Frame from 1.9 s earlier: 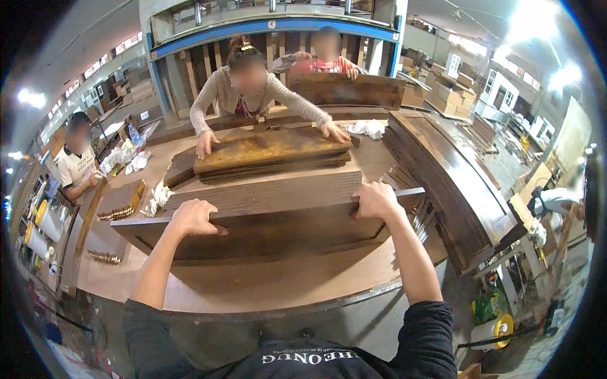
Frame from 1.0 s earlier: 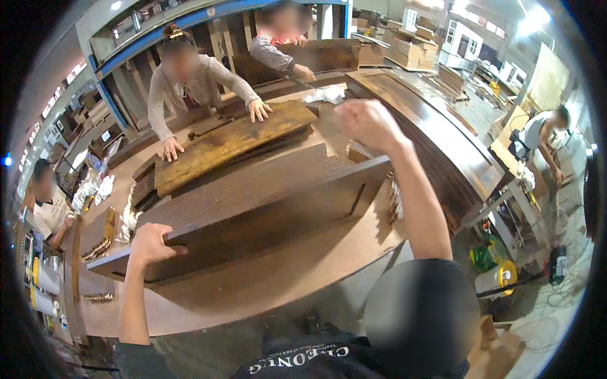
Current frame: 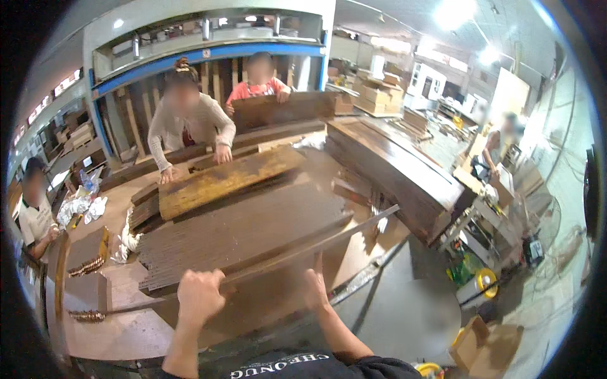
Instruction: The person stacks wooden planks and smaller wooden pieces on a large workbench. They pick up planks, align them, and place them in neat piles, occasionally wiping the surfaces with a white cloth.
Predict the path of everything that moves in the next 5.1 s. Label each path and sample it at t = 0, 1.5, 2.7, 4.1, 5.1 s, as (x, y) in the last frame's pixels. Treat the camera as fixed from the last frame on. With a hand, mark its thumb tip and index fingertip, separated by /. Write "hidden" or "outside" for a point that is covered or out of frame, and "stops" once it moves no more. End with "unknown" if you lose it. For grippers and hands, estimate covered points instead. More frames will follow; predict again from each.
dark wooden framed panel: (261, 289) (240, 271) (274, 250) (291, 245) (205, 273)
left hand: (232, 292)/(219, 281) (203, 276)/(179, 263) (260, 256)/(268, 226) (284, 247)/(275, 229) (283, 241)/(272, 223)
right hand: (303, 272)/(307, 259) (288, 303)/(291, 299) (311, 228)/(318, 202) (341, 268)/(343, 251) (302, 228)/(303, 200)

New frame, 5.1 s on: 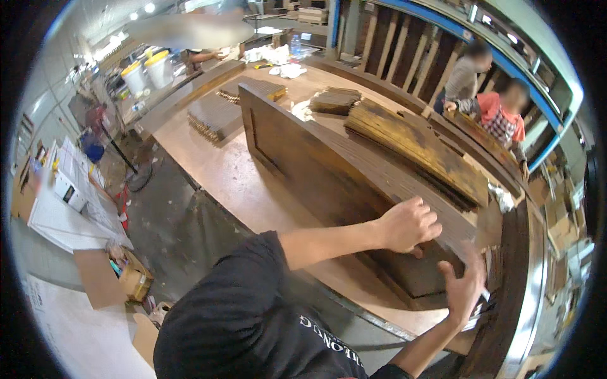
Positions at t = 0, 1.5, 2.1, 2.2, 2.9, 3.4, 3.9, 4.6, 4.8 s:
dark wooden framed panel: (337, 199) (311, 204) (347, 195) (365, 216) (400, 239) (405, 238) (406, 235) (409, 236) (397, 230)
white wiping cloth: (303, 111) (313, 93) (442, 211) (458, 263) (422, 318) (422, 317) (434, 324) (444, 300) (446, 292)
left hand: (417, 253)/(429, 230) (328, 64)/(331, 60) (371, 191)/(402, 177) (364, 200)/(406, 182) (387, 209)/(389, 185) (390, 208)/(390, 185) (391, 207)/(390, 183) (393, 208)/(390, 183) (389, 209)/(384, 184)
right hand: (442, 264)/(468, 245) (347, 210)/(370, 224) (458, 195)/(473, 196) (483, 262)/(496, 256) (426, 304)/(434, 305) (427, 302)/(432, 301) (437, 316)/(439, 313) unknown

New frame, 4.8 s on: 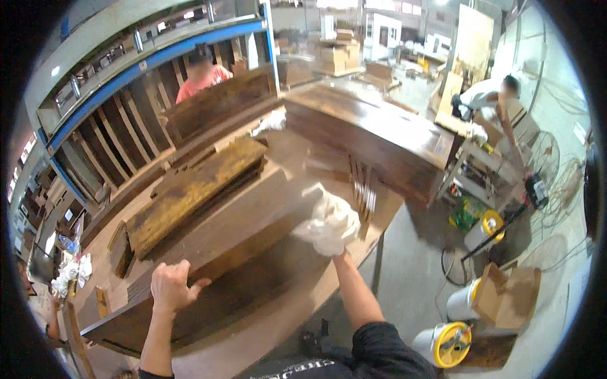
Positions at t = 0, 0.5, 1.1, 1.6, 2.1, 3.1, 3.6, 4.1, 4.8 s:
dark wooden framed panel: (232, 280) (229, 284) (222, 288) (217, 287) (219, 287) (200, 291) (219, 289) (221, 293) (192, 287)
white wiping cloth: (329, 223) (345, 215) (365, 221) (357, 265) (263, 319) (261, 325) (136, 341) (164, 355) (159, 353)
left hand: (209, 281)/(184, 277) (217, 277)/(197, 272) (219, 284)/(202, 283) (214, 272)/(200, 270) (216, 275)/(201, 270) (272, 331)/(265, 320) (137, 342)/(131, 342) (163, 358)/(157, 352) (160, 365)/(157, 361)
right hand: (323, 219)/(326, 214) (333, 217)/(334, 212) (341, 224)/(341, 219) (339, 254)/(344, 245) (262, 299)/(261, 283) (237, 254)/(258, 229) (143, 327)/(139, 308) (145, 328)/(142, 308) (145, 315)/(149, 287)

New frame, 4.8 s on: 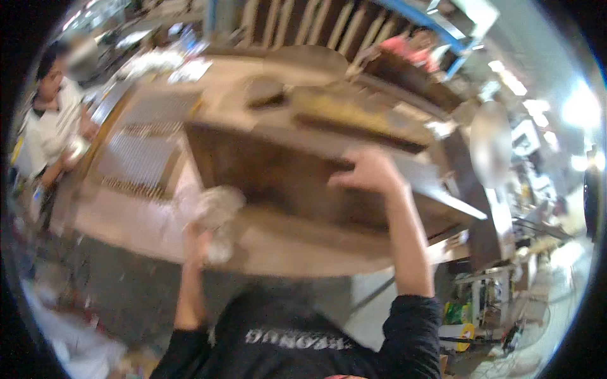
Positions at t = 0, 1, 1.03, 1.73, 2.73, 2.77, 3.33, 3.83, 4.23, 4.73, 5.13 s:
dark wooden framed panel: (318, 189) (311, 264) (310, 261) (299, 256) stops
white wiping cloth: (218, 220) (204, 206) (198, 210) (349, 247) (320, 249) (325, 246) (368, 231) (375, 239) (389, 234) (387, 250) (367, 258)
left hand: (208, 232)/(204, 225) (201, 220)/(197, 206) (199, 225)/(195, 210) (357, 264)/(360, 248) (318, 240)/(312, 221) (325, 238)/(316, 220) (417, 222)/(400, 204) (389, 244)/(382, 236) (374, 229)/(375, 224) (402, 241)/(397, 249) (396, 224)/(390, 232)
right hand: (333, 183)/(349, 166) (328, 308)/(320, 290) (326, 308)/(318, 290) (383, 277)/(379, 251) (387, 260)/(385, 242) (391, 257)/(392, 237) (393, 273)/(375, 246) (413, 244)/(409, 211) (422, 233)/(418, 217) (418, 243)/(422, 221) (397, 261)/(388, 245)

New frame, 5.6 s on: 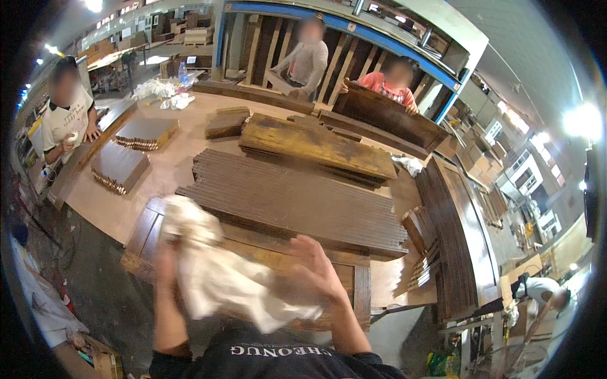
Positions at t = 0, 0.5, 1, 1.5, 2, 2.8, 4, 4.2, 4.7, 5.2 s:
dark wooden framed panel: (247, 270) (247, 270) (247, 270) (254, 282) (246, 284) (405, 263) (461, 239) (466, 240) (461, 224) (462, 234)
white wiping cloth: (223, 270) (206, 269) (94, 164) (161, 191) stops
left hand: (175, 227)/(180, 217) (219, 280)/(223, 264) (87, 174)/(82, 162) (141, 243)/(132, 231) (123, 255)/(124, 254) (353, 218)/(360, 217) (454, 221)/(445, 211) (451, 217)/(440, 206) (467, 266)/(451, 254) (469, 268)/(451, 257)
right hand: (288, 274)/(292, 244) (266, 322)/(254, 293) (258, 340)/(263, 330) (338, 329)/(352, 334) (363, 313)/(362, 326) outside/(456, 373) (475, 313)/(478, 314) (490, 295)/(502, 292) (488, 269)/(492, 270) (491, 273)/(486, 278)

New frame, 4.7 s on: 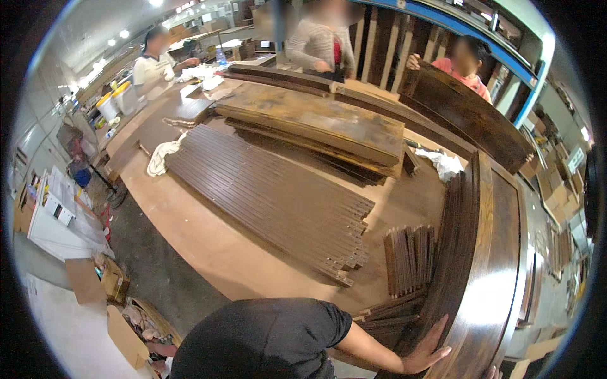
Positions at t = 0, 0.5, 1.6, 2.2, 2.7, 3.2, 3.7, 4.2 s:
dark wooden framed panel: (493, 275) (486, 292) (471, 267) stops
left hand: (447, 352)/(443, 319) (446, 358)/(439, 324) (277, 259)/(282, 252) (199, 212)/(204, 204) (223, 222)/(237, 206) (189, 160)/(187, 146) (169, 166)/(154, 170) (164, 161)/(147, 156)
right hand: (489, 365)/(497, 366) (493, 370)/(484, 371) (307, 327)/(315, 324) (299, 291)/(316, 293) (324, 274)/(350, 284) (329, 293)/(352, 293) (316, 286)/(334, 286) (309, 284)/(327, 288)

